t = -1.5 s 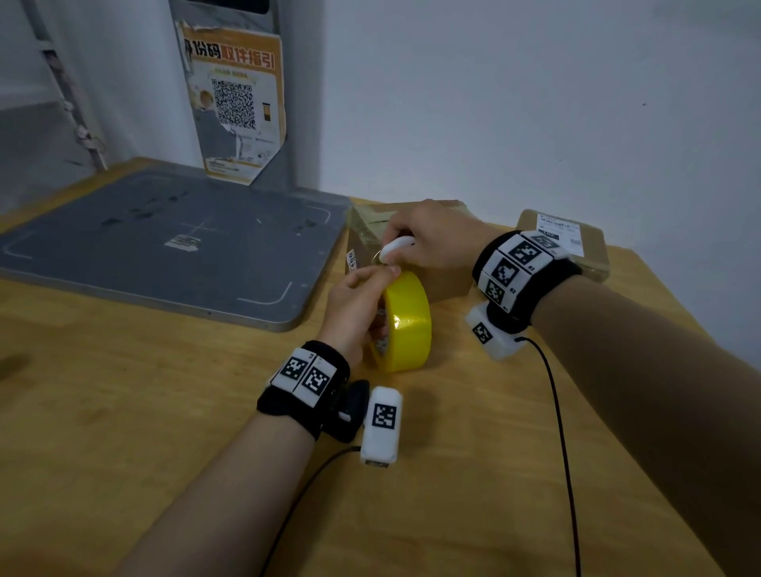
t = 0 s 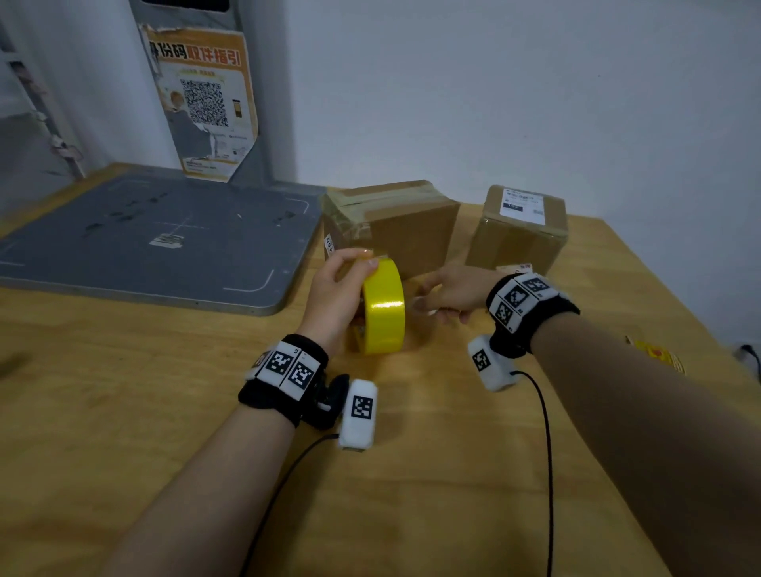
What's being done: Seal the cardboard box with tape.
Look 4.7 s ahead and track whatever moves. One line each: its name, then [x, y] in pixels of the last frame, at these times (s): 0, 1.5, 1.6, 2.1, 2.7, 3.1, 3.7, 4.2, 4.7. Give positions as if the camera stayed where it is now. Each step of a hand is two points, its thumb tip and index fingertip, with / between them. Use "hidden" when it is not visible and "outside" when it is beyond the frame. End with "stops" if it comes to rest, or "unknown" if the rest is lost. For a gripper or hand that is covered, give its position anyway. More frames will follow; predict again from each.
yellow tape roll: [380, 306] [422, 357] [424, 357] [428, 357] [305, 268] [251, 258] [236, 258] stops
long cardboard box with taped seam: [391, 230] [391, 230] [391, 230] [391, 230] [391, 230] [391, 230] [390, 235] [406, 272] [417, 273]
left hand: [372, 258]/[373, 254] [433, 285]/[431, 292] [432, 288]/[436, 294] [447, 301]/[441, 307] [316, 253]/[302, 239] [282, 259]/[286, 253] [325, 178]/[329, 190] [404, 238]/[377, 253] [431, 250]/[396, 244]
right hand: [413, 303]/[420, 308] [434, 294]/[435, 301] [438, 292]/[440, 305] [436, 272]/[448, 308] [410, 225]/[417, 254] [378, 215]/[372, 205] [376, 213]/[364, 220] [443, 240]/[438, 234] [430, 249]/[466, 229]

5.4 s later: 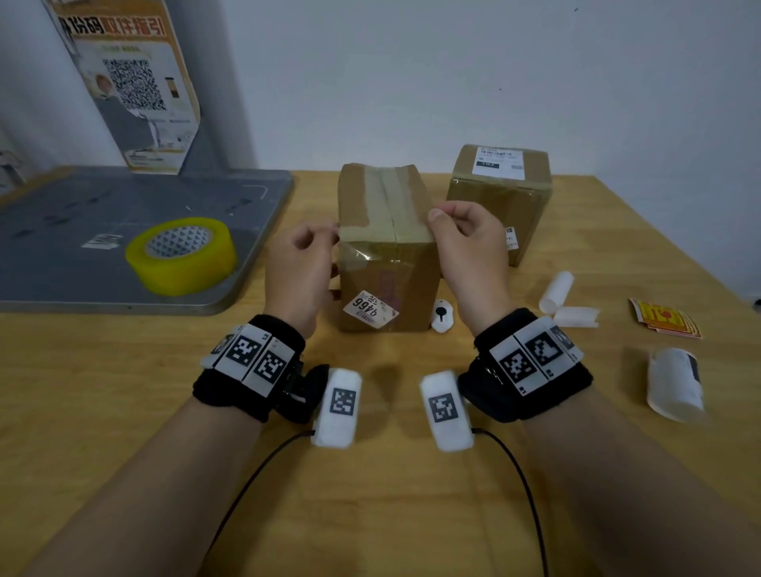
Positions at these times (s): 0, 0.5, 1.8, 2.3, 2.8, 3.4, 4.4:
long cardboard box with taped seam: [386, 250] [389, 251] [387, 252] [387, 250] [361, 249] [317, 235] [355, 251]
left hand: [331, 223]/[349, 231] [332, 202]/[348, 231] [354, 253]/[362, 219] [337, 244]/[363, 215] [407, 247]/[357, 204] [280, 213]/[285, 208] [367, 240]/[362, 207]
right hand: [433, 210]/[430, 207] [448, 208]/[435, 208] [413, 252]/[414, 219] [439, 246]/[426, 220] [427, 219]/[414, 211] [386, 196]/[387, 164] [373, 227]/[390, 230]

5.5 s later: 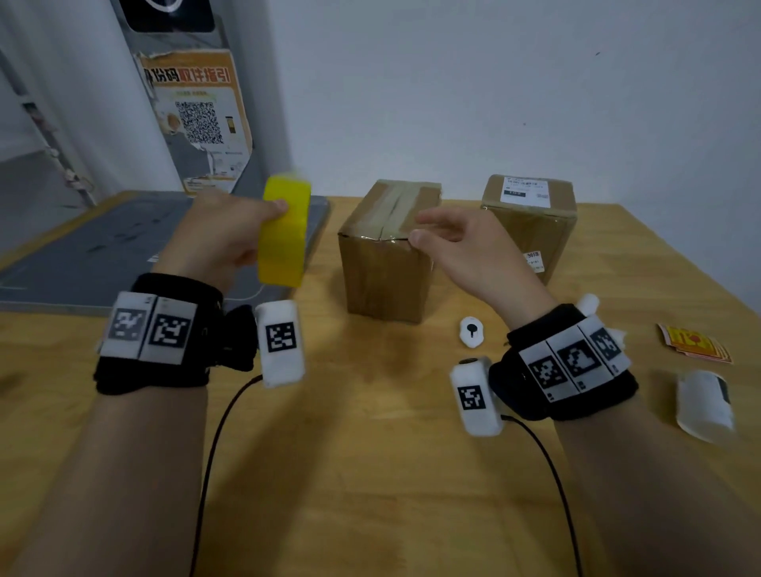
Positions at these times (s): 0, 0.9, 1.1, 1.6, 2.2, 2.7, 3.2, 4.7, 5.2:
yellow tape roll: [283, 231] [406, 263] [409, 271] [416, 342] [425, 342] [516, 273] [502, 261] [387, 291] [406, 296]
left hand: [291, 198]/[269, 211] [369, 183]/[372, 198] [374, 205]/[379, 204] [341, 223]/[353, 227] [278, 190]/[288, 193] [282, 199]/[292, 200] [313, 219]/[318, 217] [350, 248]/[366, 267] [380, 252]/[382, 262]
right hand: [410, 227]/[409, 215] [401, 242]/[401, 256] [399, 242]/[403, 262] [400, 284]/[399, 320] [440, 290]/[421, 306] [450, 237]/[526, 248] [449, 236]/[507, 237] [357, 258]/[387, 277] [462, 334]/[490, 331]

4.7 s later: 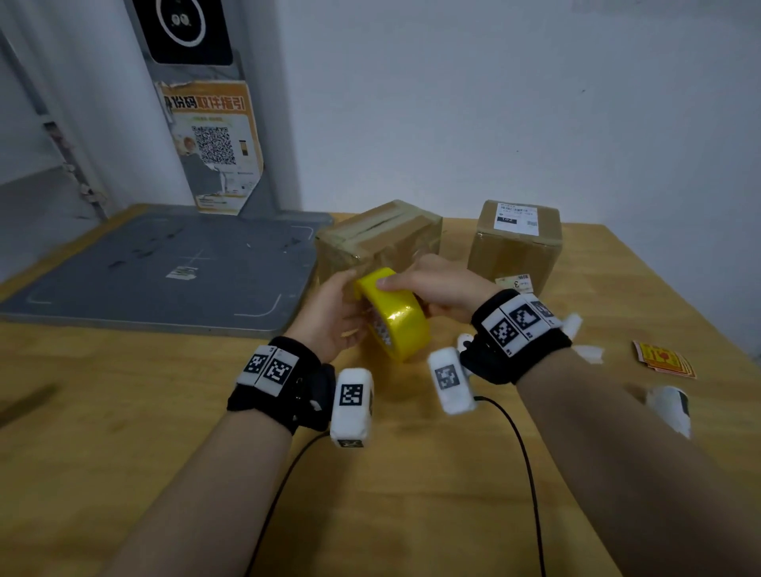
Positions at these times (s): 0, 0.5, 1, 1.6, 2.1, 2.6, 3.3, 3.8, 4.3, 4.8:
yellow tape roll: [394, 314] [411, 317] [407, 325] [353, 296] [359, 304] [369, 303] [362, 304] [364, 305] [363, 304] [370, 309]
small white oval cutter: [464, 341] [466, 352] [425, 218] [359, 222] [370, 210] [362, 219] [357, 233] [343, 244] [338, 251] [391, 251]
left hand: [360, 274]/[374, 290] [386, 277]/[388, 284] [386, 282]/[391, 288] [341, 256]/[345, 268] [346, 261]/[355, 275] [353, 264]/[354, 270] [349, 266]/[355, 268] [350, 263]/[352, 266] [351, 264]/[351, 266] [357, 270]/[358, 270]
right hand: [368, 285]/[393, 299] [458, 350]/[484, 348] [413, 230]/[412, 222] [348, 230]/[348, 224] [369, 214]/[365, 189] [353, 218]/[354, 231] [358, 237]/[342, 232] [339, 247]/[336, 251] [341, 254]/[337, 259] [394, 256]/[387, 256]

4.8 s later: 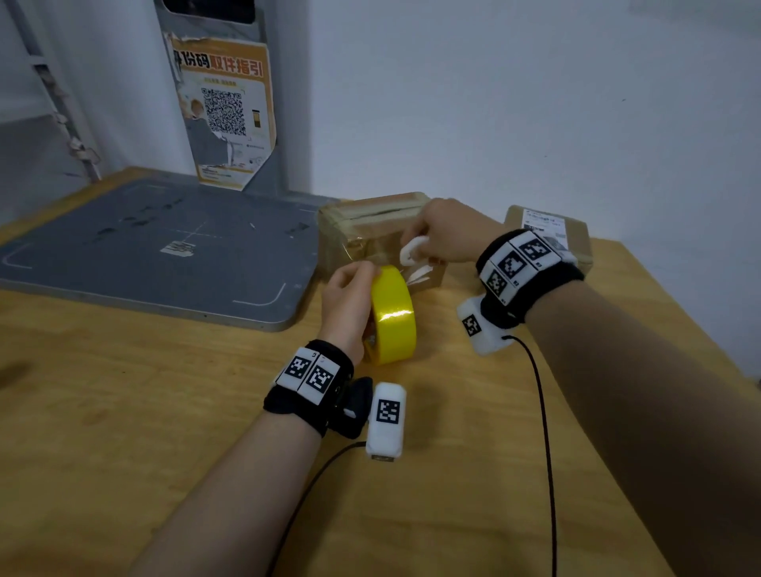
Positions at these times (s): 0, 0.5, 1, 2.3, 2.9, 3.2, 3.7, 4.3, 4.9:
yellow tape roll: [391, 314] [417, 356] [438, 370] [320, 291] [231, 266] stops
long cardboard box with taped seam: [379, 243] [379, 243] [379, 243] [379, 243] [382, 251] [384, 261] [420, 281] stops
small white oval cutter: [414, 250] [469, 363] stops
left hand: [376, 268]/[376, 267] [413, 309]/[417, 297] [441, 312]/[440, 288] [328, 247]/[307, 220] [279, 233]/[264, 222] [333, 196]/[338, 210] [442, 256]/[401, 252] [429, 262]/[412, 262] [392, 248]/[400, 257]
right hand: [416, 256]/[408, 254] [453, 312]/[448, 324] [440, 303]/[441, 305] [438, 248]/[432, 234] [380, 235]/[369, 229] [402, 227]/[392, 249] [454, 260]/[479, 243] [451, 261]/[464, 253] [479, 258]/[463, 254]

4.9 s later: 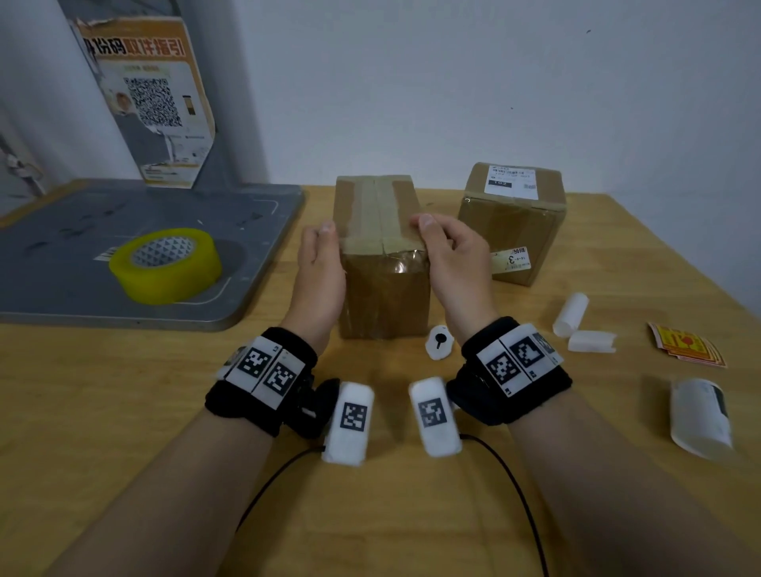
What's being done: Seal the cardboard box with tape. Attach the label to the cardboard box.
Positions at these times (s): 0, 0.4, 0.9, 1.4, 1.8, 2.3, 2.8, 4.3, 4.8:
long cardboard box with taped seam: [382, 256] [376, 256] [373, 257] [372, 257] [372, 257] [373, 254] [346, 257] [356, 276] [356, 276]
curled white shipping label: [702, 416] [702, 416] [702, 416] [702, 416] [702, 416] [702, 416] [702, 416] [627, 414] [415, 272]
left hand: [325, 216]/[343, 229] [313, 225]/[335, 217] [368, 255]/[367, 229] [338, 259]/[345, 227] [324, 254]/[343, 227] [317, 253]/[347, 228] [331, 227]/[321, 207] [531, 313]/[568, 319] [418, 259]/[423, 236]
right hand: [429, 217]/[413, 217] [441, 221]/[422, 213] [372, 257]/[375, 229] [405, 266]/[400, 231] [415, 262]/[404, 232] [421, 256]/[405, 230] [386, 260]/[366, 239] [649, 381]/[651, 384] [431, 266]/[417, 228]

